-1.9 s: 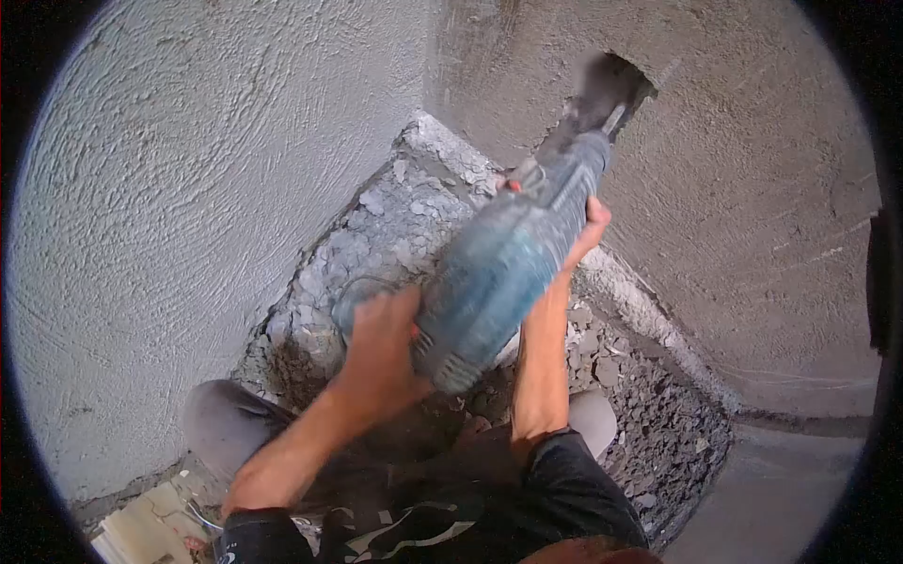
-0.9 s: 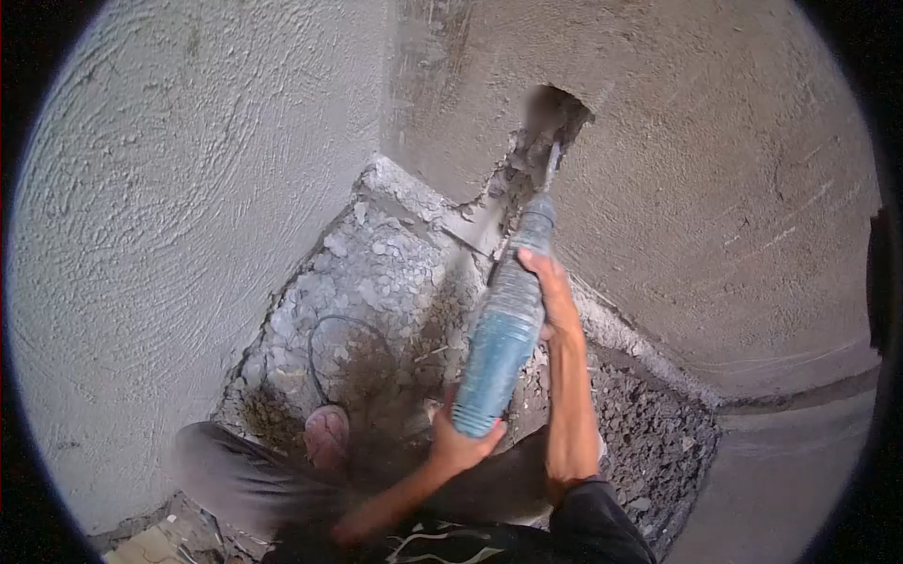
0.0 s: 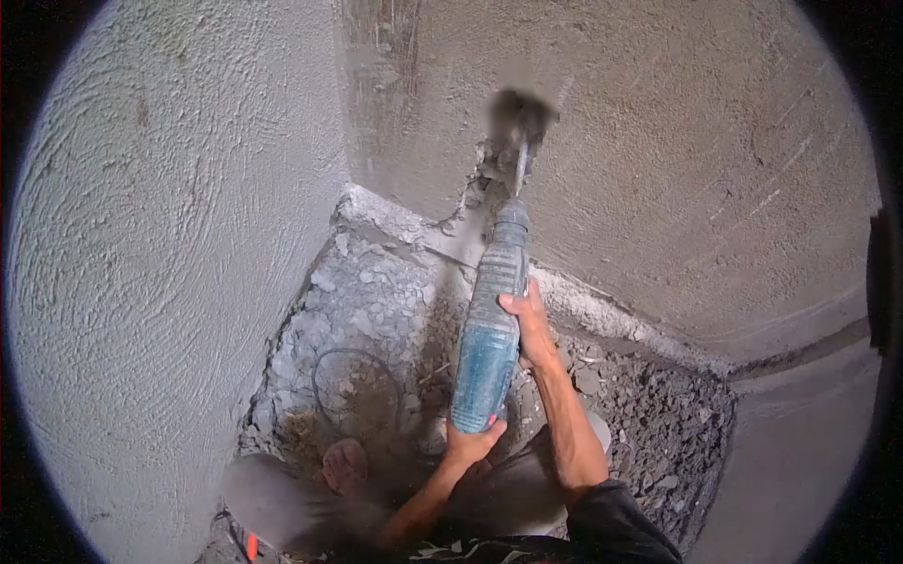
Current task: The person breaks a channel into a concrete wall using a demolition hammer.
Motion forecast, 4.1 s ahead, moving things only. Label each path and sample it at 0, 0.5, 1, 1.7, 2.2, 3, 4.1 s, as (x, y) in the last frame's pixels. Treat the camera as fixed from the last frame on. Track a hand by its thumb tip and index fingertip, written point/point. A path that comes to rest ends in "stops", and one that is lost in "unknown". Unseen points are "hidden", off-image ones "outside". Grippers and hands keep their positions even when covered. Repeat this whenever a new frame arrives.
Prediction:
blue and gray corded demolition hammer: (494, 312) (483, 294) (473, 320) (462, 303) (465, 285) (492, 302) (460, 315)
left hand: (503, 418)/(489, 400) (491, 406)/(488, 381) (483, 432)/(481, 397) (471, 418)/(468, 393) (476, 404)/(475, 380) (494, 426)/(485, 394) (461, 424)/(457, 391)
right hand: (507, 297)/(507, 275) (494, 279)/(505, 257) (481, 305)/(496, 280) (473, 283)/(486, 259) (477, 263)/(495, 247) (500, 280)/(512, 252) (454, 304)/(484, 271)

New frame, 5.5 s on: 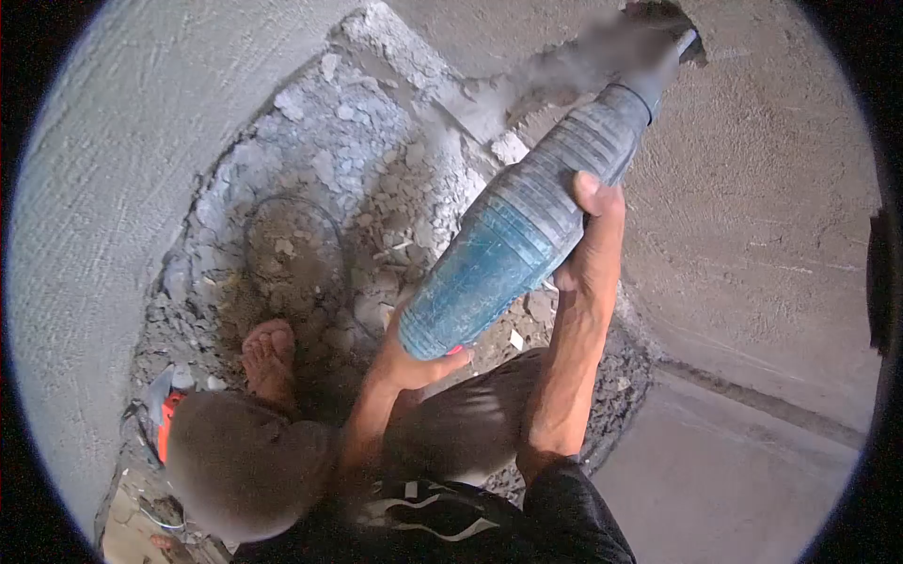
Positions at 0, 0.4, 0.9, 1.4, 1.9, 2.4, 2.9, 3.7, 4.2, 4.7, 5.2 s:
blue and gray corded demolition hammer: (528, 211) (494, 228) (500, 226) (526, 222) (544, 220) (545, 239) (505, 218) (540, 190) (493, 223) (465, 245) (463, 260)
left hand: (470, 358)/(464, 299) (443, 357)/(439, 306) (436, 357)/(433, 307) (457, 360)/(452, 298) (480, 382)/(484, 320) (490, 372)/(482, 325) (471, 362)/(481, 319) (492, 349)/(502, 314) (437, 363)/(444, 316) (403, 380)/(391, 335) (397, 390)/(384, 351)
right hand: (583, 176)/(577, 146) (523, 197)/(552, 167) (532, 199)/(561, 166) (567, 185)/(581, 158) (607, 168)/(583, 151) (582, 205)/(586, 170) (530, 183)/(560, 162) (584, 149)/(591, 128) (535, 205)/(547, 179) (539, 242)/(517, 194) (534, 259)/(519, 200)

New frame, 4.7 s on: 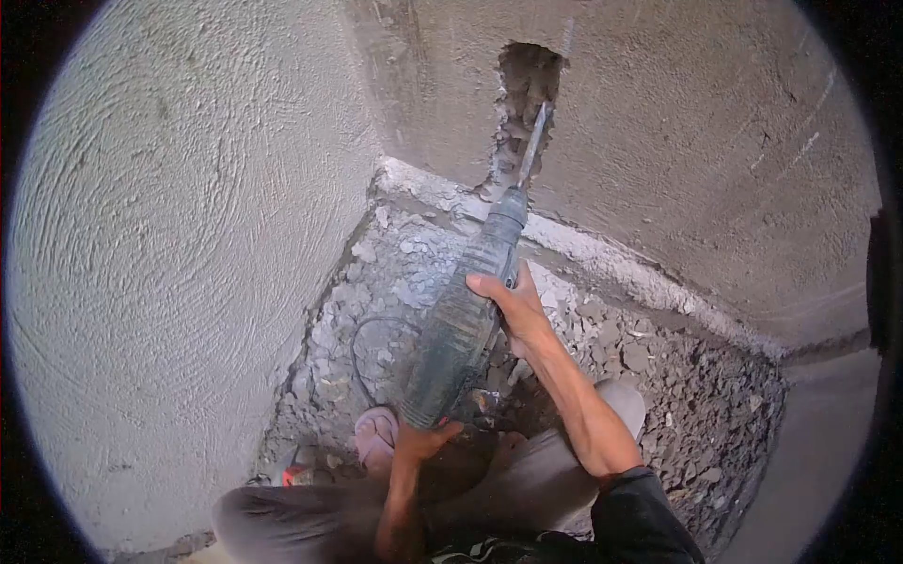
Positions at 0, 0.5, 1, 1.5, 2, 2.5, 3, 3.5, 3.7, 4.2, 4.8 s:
blue and gray corded demolition hammer: (467, 306) (463, 315) (442, 304) (435, 290) (452, 275) (458, 307) (472, 283) (492, 315) (461, 315) (445, 285) (542, 289)
left hand: (463, 427)/(450, 392) (453, 431)/(438, 400) (422, 430)/(412, 398) (405, 414)/(397, 373) (425, 396)/(398, 346) (435, 423)/(415, 381) (454, 394)/(434, 353) (474, 436)/(445, 386) (462, 438)/(448, 401) (419, 427)/(386, 377) (571, 418)/(533, 388)
right hand: (475, 279)/(489, 257) (474, 291)/(489, 261) (462, 276)/(477, 243) (455, 251)/(464, 227) (481, 226)/(470, 217) (478, 265)/(478, 242) (491, 234)/(488, 222) (519, 262)/(490, 252) (479, 272)/(484, 252) (478, 224)/(451, 214) (551, 218)/(522, 226)

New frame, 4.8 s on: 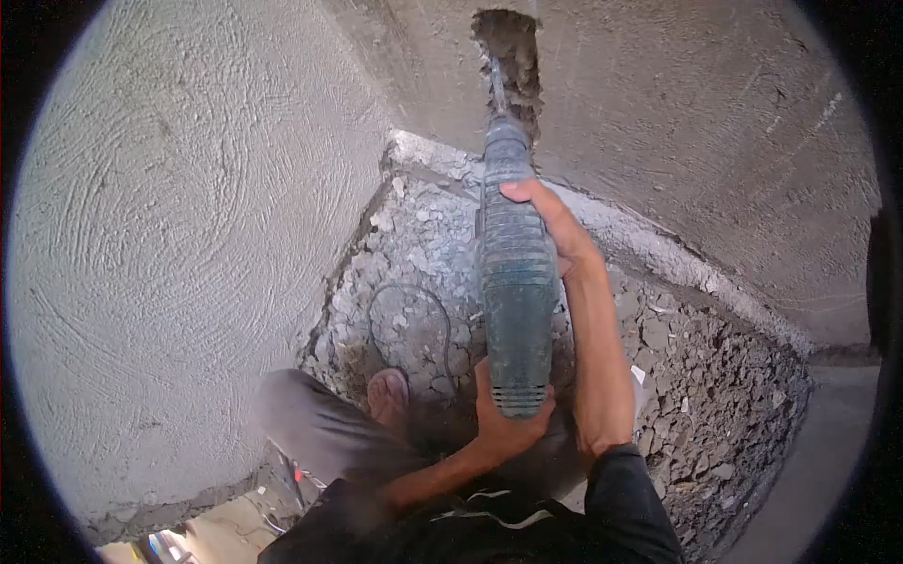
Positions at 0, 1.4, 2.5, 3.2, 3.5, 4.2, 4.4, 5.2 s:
blue and gray corded demolition hammer: (515, 261) (411, 216) (462, 281) (527, 260) (446, 284) (443, 246) (448, 240) (380, 205)
left hand: (550, 396)/(513, 361) (405, 376)/(401, 345) (426, 409)/(422, 375) (526, 406)/(493, 347) (448, 414)/(417, 366) (451, 379)/(418, 334) (452, 373)/(412, 326) (363, 319)/(352, 288)
right hand: (511, 188)/(493, 197) (429, 137)/(426, 154) (460, 218)/(453, 227) (550, 178)/(515, 175) (460, 225)/(461, 217) (458, 181)/(443, 186) (463, 173)/(445, 183) (405, 144)/(410, 148)

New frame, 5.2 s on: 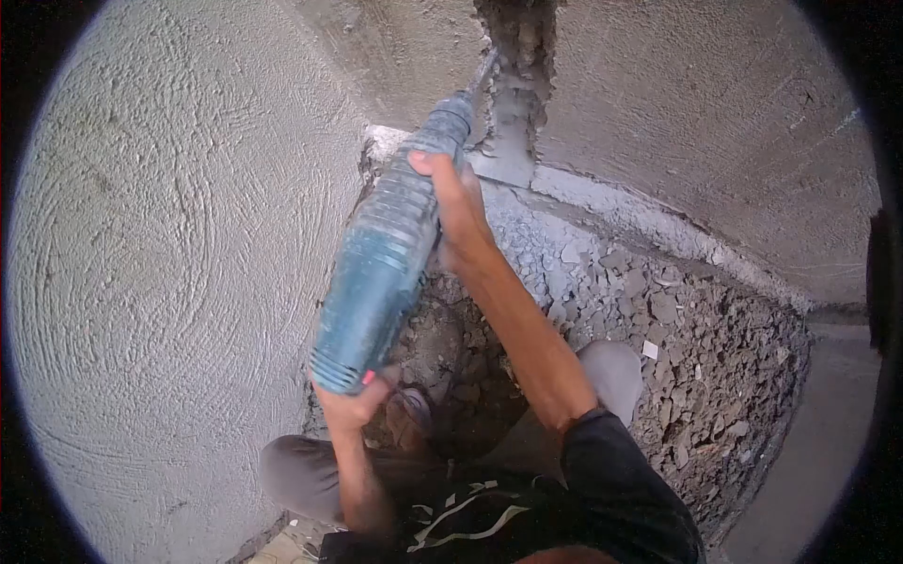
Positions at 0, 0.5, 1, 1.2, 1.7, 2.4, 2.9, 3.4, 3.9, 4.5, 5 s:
blue and gray corded demolition hammer: (391, 235) (435, 290) (463, 272) (411, 257) (381, 237) (450, 303) (505, 310) (526, 298) (525, 273) (431, 255) (514, 296)
left hand: (392, 370)/(371, 335) (457, 415)/(423, 385) (489, 404)/(453, 375) (433, 384)/(396, 353) (386, 364)/(366, 318) (464, 418)/(439, 399) (531, 431)/(496, 401) (558, 417)/(520, 386) (557, 391)/(523, 357) (445, 383)/(432, 341) (547, 414)/(515, 393)
right hand: (417, 158)/(413, 157) (453, 215)/(447, 201) (473, 191)/(461, 190) (433, 172)/(427, 172) (398, 163)/(422, 163) (467, 237)/(463, 229) (507, 256)/(499, 236) (526, 246)/(511, 223) (521, 222)/(511, 198) (448, 196)/(457, 187) (517, 239)/(507, 215)

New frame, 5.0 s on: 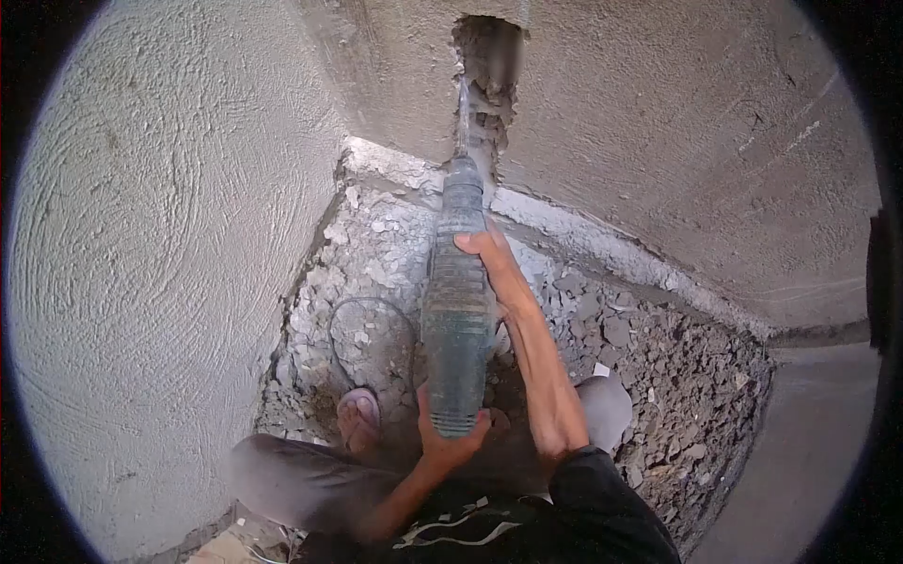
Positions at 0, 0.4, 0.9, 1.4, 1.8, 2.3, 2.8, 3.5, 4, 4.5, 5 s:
blue and gray corded demolition hammer: (459, 293) (463, 272) (475, 287) (462, 260) (386, 238) (344, 178) (351, 21) (362, 195) (373, 66) (419, 5) (362, 249)
left hand: (488, 411)/(457, 390) (490, 393)/(452, 368) (497, 409)/(460, 377) (480, 395)/(451, 357) (361, 382)/(338, 339) (222, 381)/(190, 233) (151, 138)/(162, 33) (260, 365)/(233, 221) (190, 216)/(207, 25) unknown
right hand: (462, 238)/(458, 221) (469, 209)/(454, 209) (481, 233)/(471, 221) (470, 199)/(456, 195) (427, 160)/(399, 167) (465, 104)/(373, 93) (506, 54)/(426, 12) (478, 124)/(386, 108) (547, 90)/(428, 26) (567, 49)/outside (454, 174)/(379, 162)

